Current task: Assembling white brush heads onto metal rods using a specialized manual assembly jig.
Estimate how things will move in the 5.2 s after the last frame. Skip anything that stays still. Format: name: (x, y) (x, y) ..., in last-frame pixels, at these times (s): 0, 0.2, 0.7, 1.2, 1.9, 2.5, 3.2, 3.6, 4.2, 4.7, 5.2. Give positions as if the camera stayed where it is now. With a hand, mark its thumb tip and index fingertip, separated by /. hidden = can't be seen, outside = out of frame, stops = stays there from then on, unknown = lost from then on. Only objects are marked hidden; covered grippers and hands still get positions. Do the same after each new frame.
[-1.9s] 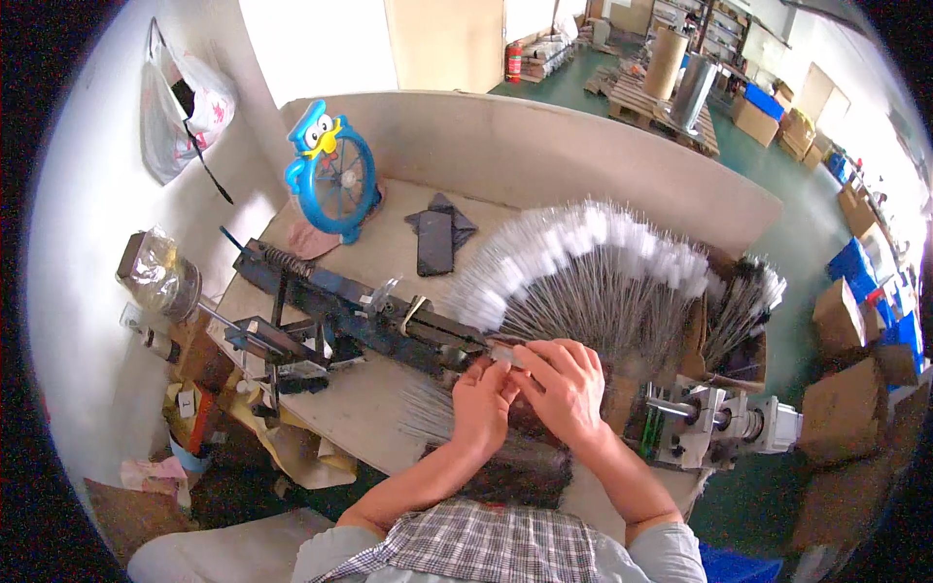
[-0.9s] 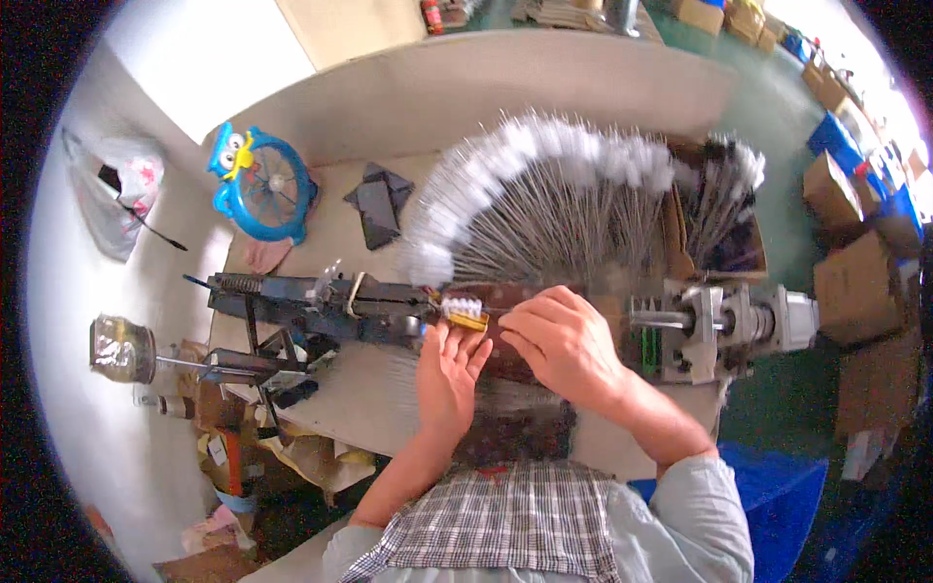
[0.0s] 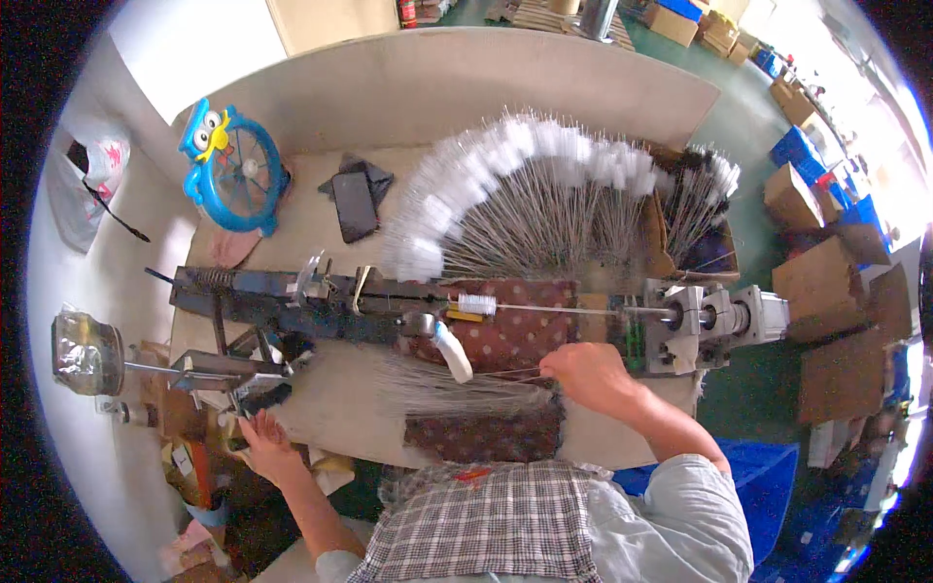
white-handled clamp lever: (452, 353) (452, 353) (362, 344) (358, 342) (358, 342) (358, 342) (432, 341) stops
small brass bristle tray: (465, 315) (465, 315) (465, 315) (465, 315) (465, 315) (465, 315) (465, 315) (465, 315) (465, 315) (487, 311) (515, 305)
wire brush rod: (503, 373) (505, 364) (520, 368) (579, 206) (524, 307) (559, 311) (590, 313) stops
white bristle tuft: hidden hidden hidden hidden hidden hidden hidden hidden hidden (300, 365) (492, 303)
left hand: (237, 425)/(251, 417) (327, 390)/(339, 383) (342, 353)/(384, 361) (566, 323)/(563, 303) (477, 300)/(475, 285) (368, 328)/(403, 336) (454, 340)/(446, 345) (401, 364)/(392, 354) (316, 367)/(325, 368) (300, 372)/(303, 369) (487, 315)/(499, 317)
right hand: (554, 375)/(553, 373) (568, 368)/(557, 358) (580, 372)/(570, 360) (633, 292)/(624, 279) (505, 315)/(506, 306) (439, 307)/(449, 299) (493, 326)/(480, 316) (465, 240)/(469, 236) (479, 246)/(474, 234) (486, 350)/(488, 338) (534, 309)/(527, 293)

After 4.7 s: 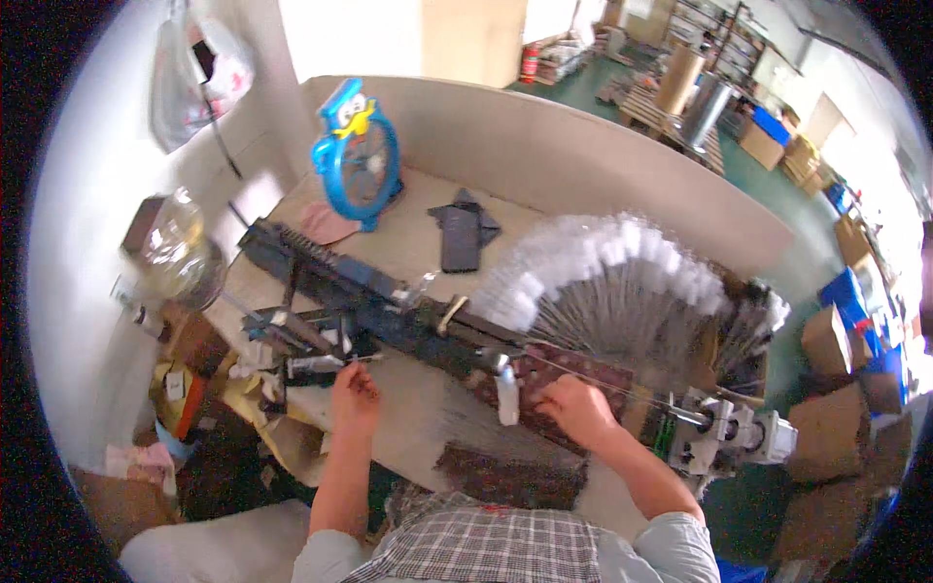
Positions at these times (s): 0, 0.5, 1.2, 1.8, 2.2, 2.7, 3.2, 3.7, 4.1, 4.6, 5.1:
small brass bristle tray: (564, 374) (592, 378) (550, 358) (544, 373) (535, 365) (537, 365) (539, 366) (541, 366) (540, 366) (539, 365) (535, 371)
white bristle tuft: (354, 360) (553, 371) (518, 358) (522, 359) (512, 356) (529, 355) (529, 355) (531, 357) (530, 356) (530, 356) (519, 357)
left hand: (352, 366)/(356, 365) (559, 380)/(567, 384) (529, 364)/(537, 374) (506, 357)/(532, 358) (527, 366)/(526, 369) (531, 363)/(532, 369) (527, 361)/(536, 364) (530, 364)/(535, 358) (529, 365)/(534, 364) (498, 354)/(533, 352) (500, 364)/(527, 361)
right hand: (541, 409)/(545, 399) (602, 386)/(600, 371) (555, 357)/(558, 350) (537, 374)/(546, 354) (554, 379)/(555, 364) (554, 378)/(553, 358) (549, 376)/(547, 355) (554, 376)/(557, 354) (555, 381)/(561, 362) (566, 381)/(575, 361) (574, 399)/(578, 384)

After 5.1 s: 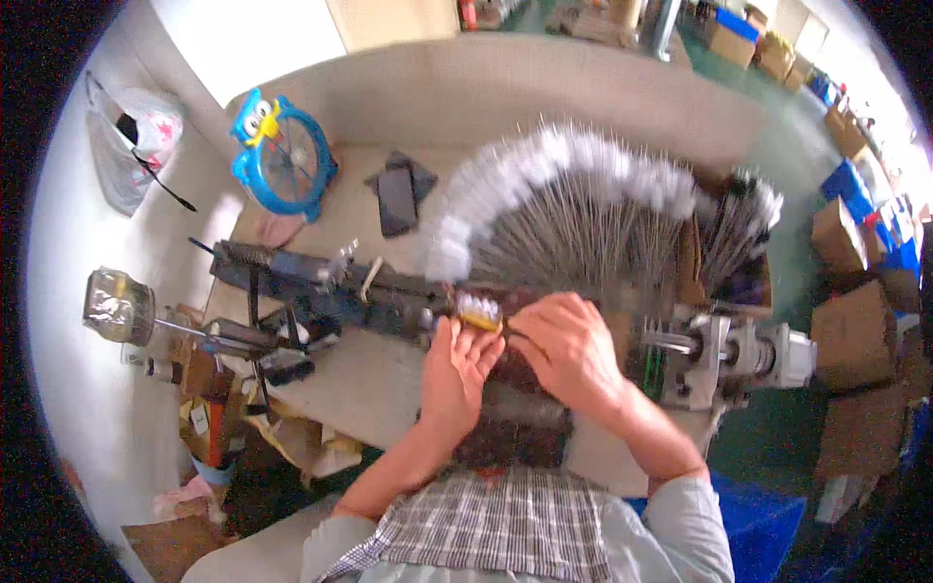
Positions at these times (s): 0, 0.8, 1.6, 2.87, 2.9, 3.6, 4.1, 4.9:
white-handled clamp lever: hidden (478, 354) (404, 333) (379, 337) (379, 337) (468, 353) (456, 346) (451, 348)
wire brush rod: hidden hidden (540, 387) (557, 328) (545, 330) (579, 330) (600, 335) (600, 335)
white bristle tuft: (478, 306) (509, 310) (509, 310) hidden hidden hidden hidden hidden
black bristle dispenser lever: (262, 394) (244, 386) (261, 391) stops
left hand: (435, 320)/(474, 310) (234, 391)/(247, 389) (380, 303)/(411, 317) (525, 344)/(531, 323) (519, 357)/(524, 337) (459, 337)/(460, 350) (469, 338)/(470, 330) (313, 348)/(325, 350)
right hand: (520, 343)/(520, 326) (559, 404)/(563, 390) (592, 393)/(588, 382) (573, 335)/(572, 326) (550, 337)/(549, 329) (464, 309)/(472, 305) (509, 355)/(503, 345) (506, 341)/(497, 329)

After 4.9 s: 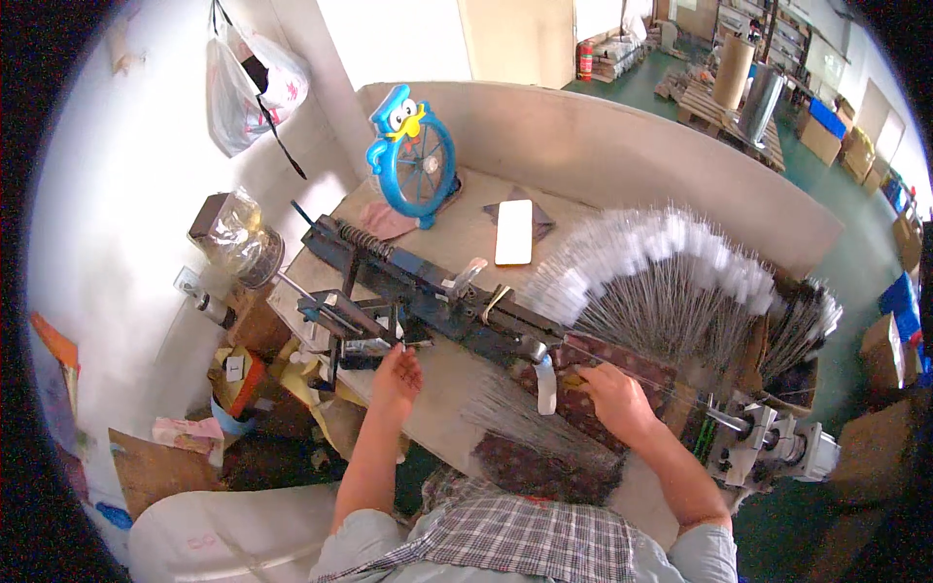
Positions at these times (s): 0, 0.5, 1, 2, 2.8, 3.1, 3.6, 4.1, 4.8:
small brass bristle tray: (576, 379) (622, 364) (635, 383) (586, 363) hidden hidden (578, 356) (583, 355) (580, 367)
white bristle tuft: (401, 344) (505, 374) (633, 370) (581, 349) (579, 347) (585, 352) (584, 351) (588, 351) (604, 360)
left hand: (397, 347)/(407, 353) (501, 386)/(504, 389) (613, 377)/(620, 380) (549, 345)/(571, 351) (566, 360)/(570, 361) (562, 353)/(570, 364) (568, 355)/(575, 351) (571, 359)/(577, 350) (520, 379)/(539, 372)
right hand: (588, 389)/(583, 376) (636, 373)/(639, 360) (644, 390)/(642, 374) (579, 363)/(589, 341) (583, 372)/(581, 350) (583, 366)/(584, 342) (592, 373)/(598, 352) (611, 375)/(619, 357) (589, 433)/(589, 421)

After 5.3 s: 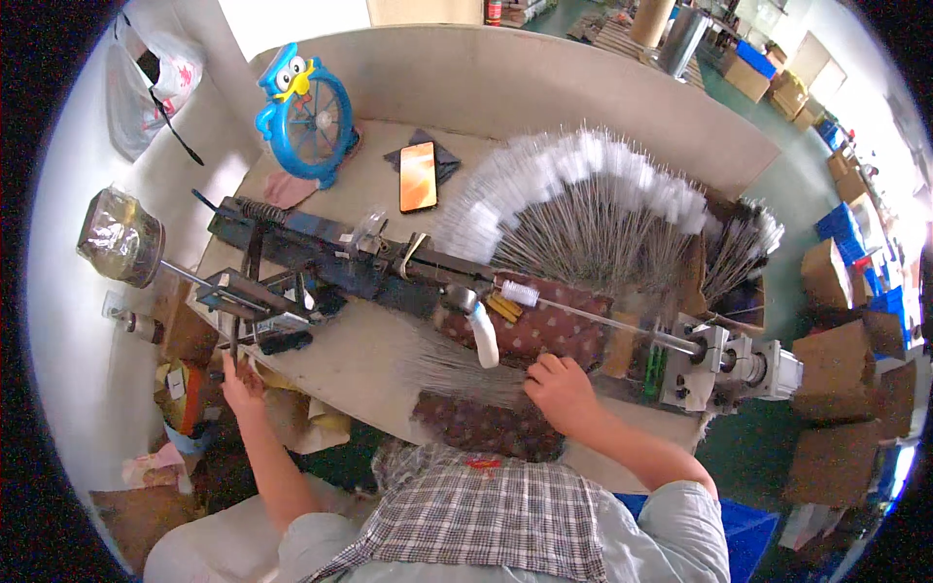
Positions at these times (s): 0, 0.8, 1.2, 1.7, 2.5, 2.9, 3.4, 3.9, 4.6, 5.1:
white-handled clamp lever: (483, 334) (490, 333) (419, 302) (419, 302) (419, 302) (419, 302) (419, 302) (480, 329) (462, 318) (471, 327)
wire brush rod: (583, 313) (583, 313) (583, 313) (583, 314) (580, 275) (578, 251) hidden hidden hidden hidden
wire brush rod: hidden hidden hidden hidden (605, 367) (584, 319) (574, 307) (602, 319) (629, 325) (629, 325)
black bristle dispenser lever: (233, 354) (257, 356) stops
left hand: (224, 355)/(240, 359) (503, 326)/(504, 333) (452, 336)/(486, 362) (613, 328)/(621, 313) (545, 364)/(560, 349) (519, 366)/(531, 352) (492, 363)/(498, 352) (482, 323)/(469, 345) (478, 332)/(463, 326) (316, 316)/(330, 322)
right hand: (536, 396)/(536, 393) (546, 394)/(550, 388) (542, 390)/(544, 383) (568, 395)/(564, 387) (656, 379)/(649, 365) (642, 331)/(638, 324) (508, 296)/(510, 288) (483, 291)/(491, 285) (507, 315)/(505, 305) (520, 330)/(510, 315)

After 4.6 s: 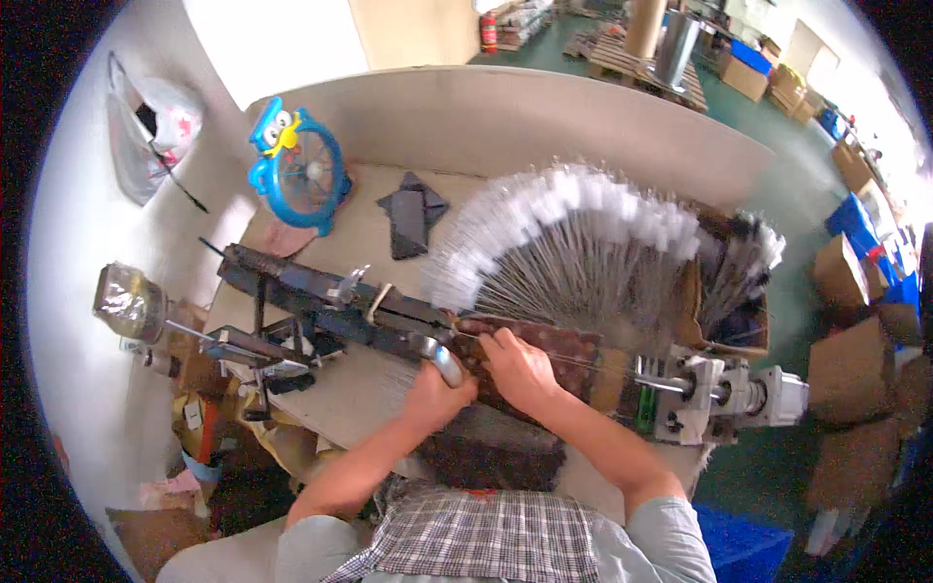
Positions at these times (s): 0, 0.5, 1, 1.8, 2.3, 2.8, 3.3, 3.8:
small brass bristle tray: hidden (501, 360) (530, 354) (514, 321) (493, 344) (490, 343) stops
white bristle tuft: hidden (324, 361) (371, 365) (474, 334) (474, 337) (479, 334) (470, 333) (481, 334)
left hand: (468, 374)/(455, 369) (317, 361)/(330, 366) (375, 378)/(379, 383) (473, 343)/(481, 345) (466, 338)/(491, 352) (470, 343)/(479, 341) stops
right hand: (494, 358)/(492, 348) (506, 373)/(495, 359) (543, 359)/(539, 343) (530, 325)/(533, 317) (494, 338)/(495, 330) (488, 351)/(486, 328) (491, 354)/(482, 333) (502, 356)/(500, 334)

